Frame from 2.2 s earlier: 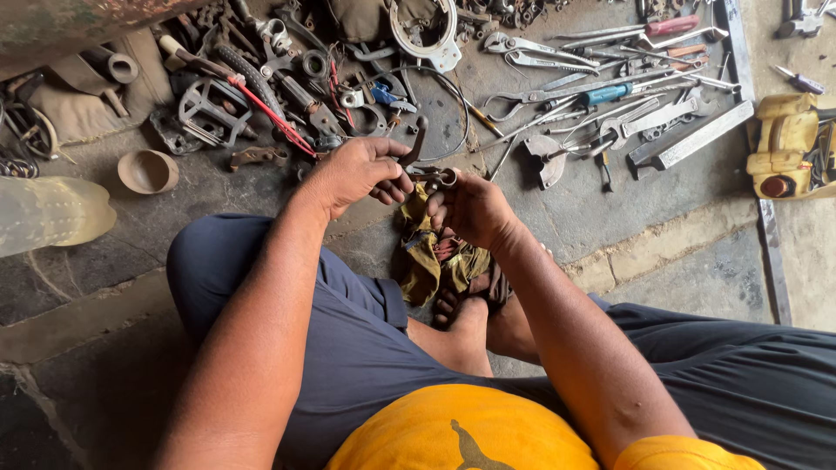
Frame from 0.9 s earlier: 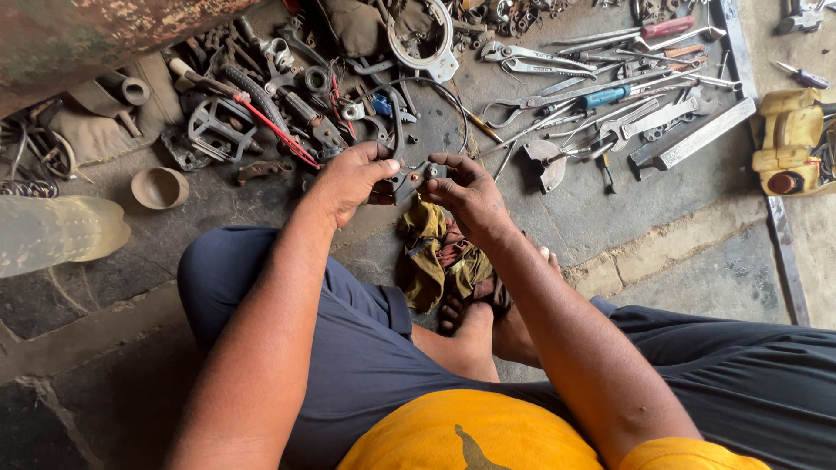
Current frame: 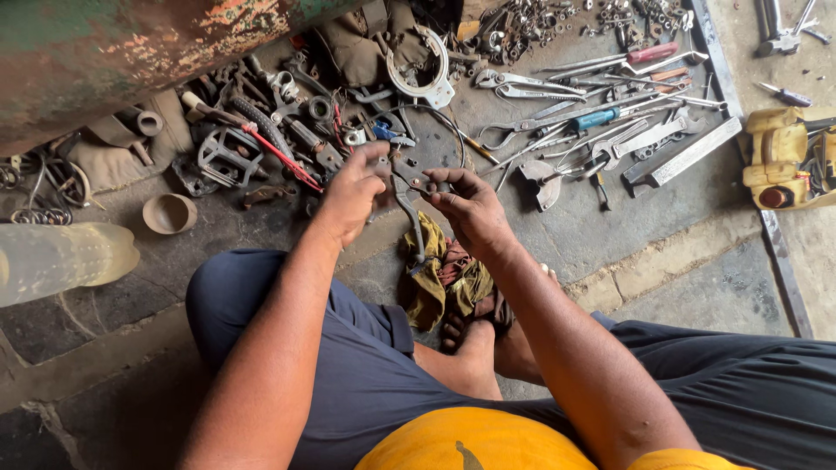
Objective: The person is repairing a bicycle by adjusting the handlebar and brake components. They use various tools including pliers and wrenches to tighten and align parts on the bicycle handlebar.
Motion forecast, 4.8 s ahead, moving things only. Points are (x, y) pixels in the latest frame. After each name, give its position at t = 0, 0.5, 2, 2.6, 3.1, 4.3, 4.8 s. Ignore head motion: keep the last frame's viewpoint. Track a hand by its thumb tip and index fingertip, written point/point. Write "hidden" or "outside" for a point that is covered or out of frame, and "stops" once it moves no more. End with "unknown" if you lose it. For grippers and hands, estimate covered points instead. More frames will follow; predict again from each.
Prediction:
dark metal brake lever: (402, 183) (404, 173) (397, 189) (395, 196) (415, 214) (415, 207) outside
left hand: (383, 187)/(388, 149) (386, 178)/(400, 164) (392, 190)/(390, 174) (402, 209)/(395, 177) (414, 216)/(406, 214) (402, 183)/(418, 181) unknown
right hand: (437, 195)/(435, 177) (431, 202)/(434, 165) (430, 208)/(416, 187) (432, 212)/(418, 192) (423, 217)/(422, 207) (435, 190)/(425, 184) (533, 224)/(522, 203)

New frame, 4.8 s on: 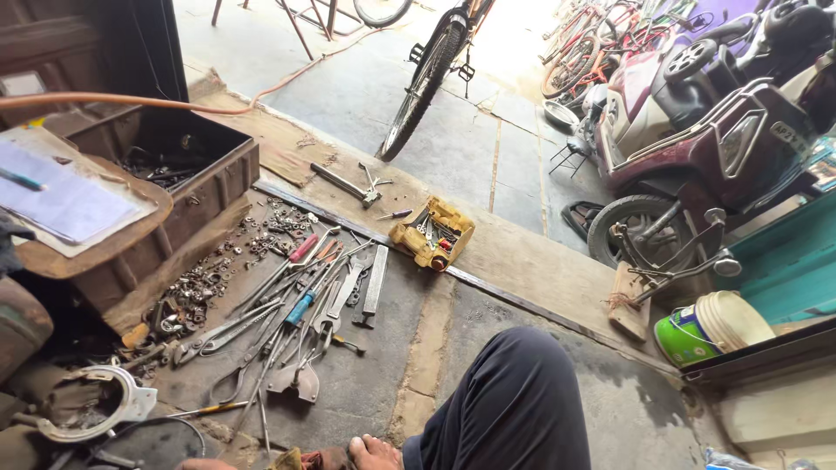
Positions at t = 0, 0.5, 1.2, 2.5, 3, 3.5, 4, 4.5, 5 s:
dark metal brake lever: (413, 258) (249, 368) outside outside outside hidden hidden hidden hidden
right hand: (273, 451)/(253, 443) outside outside outside outside (329, 408)/(322, 407) (281, 364)/(265, 353) (265, 360)/(250, 357) (287, 421)/(276, 414)

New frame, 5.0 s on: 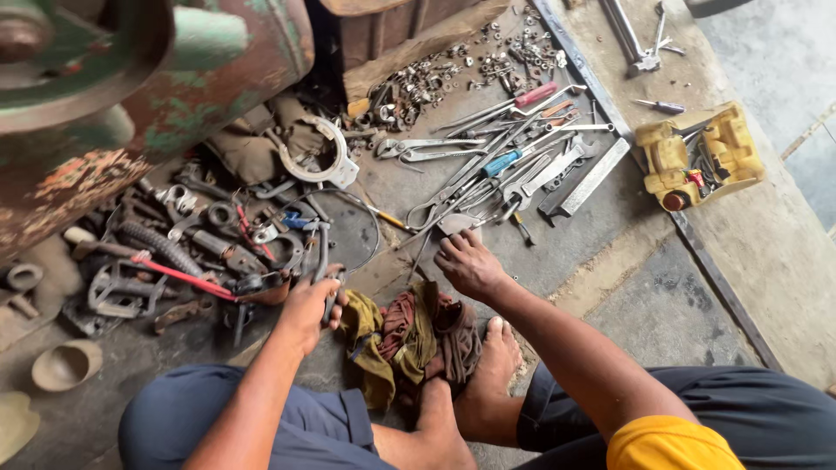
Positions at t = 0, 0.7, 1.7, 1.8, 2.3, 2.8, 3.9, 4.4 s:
left hand: (335, 285)/(342, 269) (362, 305)/(366, 294) (333, 260)/(349, 259) (327, 254)/(345, 259) (343, 262)/(348, 273) (361, 301)/(371, 291) (407, 371)/(404, 322) outside/(410, 411)
right hand: (443, 268)/(438, 257) (492, 159)/(506, 148) (463, 227)/(454, 212) (459, 265)/(447, 251) (467, 320)/(458, 294) (496, 330)/(501, 318) (553, 360)/(558, 344) (560, 382)/(584, 373)

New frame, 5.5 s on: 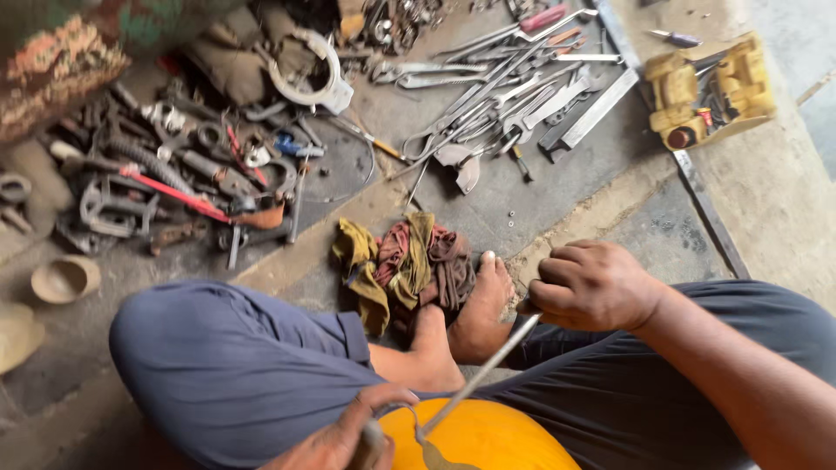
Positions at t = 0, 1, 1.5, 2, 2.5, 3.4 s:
left hand: (388, 443)/(401, 390) (395, 266)/(383, 250) (409, 235)/(408, 232) (426, 143)/(452, 150) (429, 148)/(453, 148) (433, 149)/(446, 163)
right hand: (533, 307)/(552, 292) (566, 176)/(565, 174) (484, 149)/(478, 146) (522, 227)/(518, 220) (470, 183)/(469, 167) (422, 142)/(411, 130)

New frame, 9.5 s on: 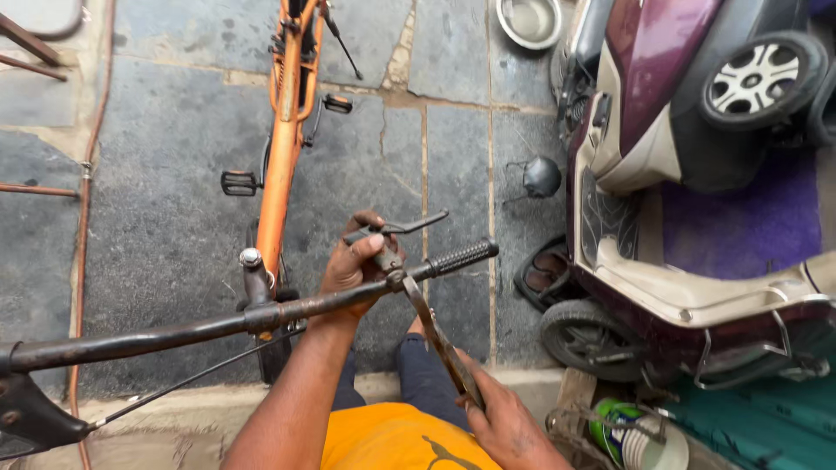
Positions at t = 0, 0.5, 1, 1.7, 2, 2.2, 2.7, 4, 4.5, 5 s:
left hand: (377, 240)/(378, 224) (373, 238)/(389, 218) (355, 241)/(385, 219) (341, 243)/(386, 213) (335, 243)/(403, 253) (343, 217)/(406, 247) (331, 226)/(393, 245) (394, 284)/(391, 249) (399, 285)/(380, 233) (401, 285)/(379, 230)
right hand: (473, 406)/(461, 347) (422, 387)/(436, 353) (415, 385)/(430, 385) (425, 408)/(443, 420) (428, 405)/(446, 421) (429, 403)/(446, 421) (430, 402)/(449, 419) (436, 411)/(444, 379) (434, 401)/(449, 370) (433, 396)/(443, 425)

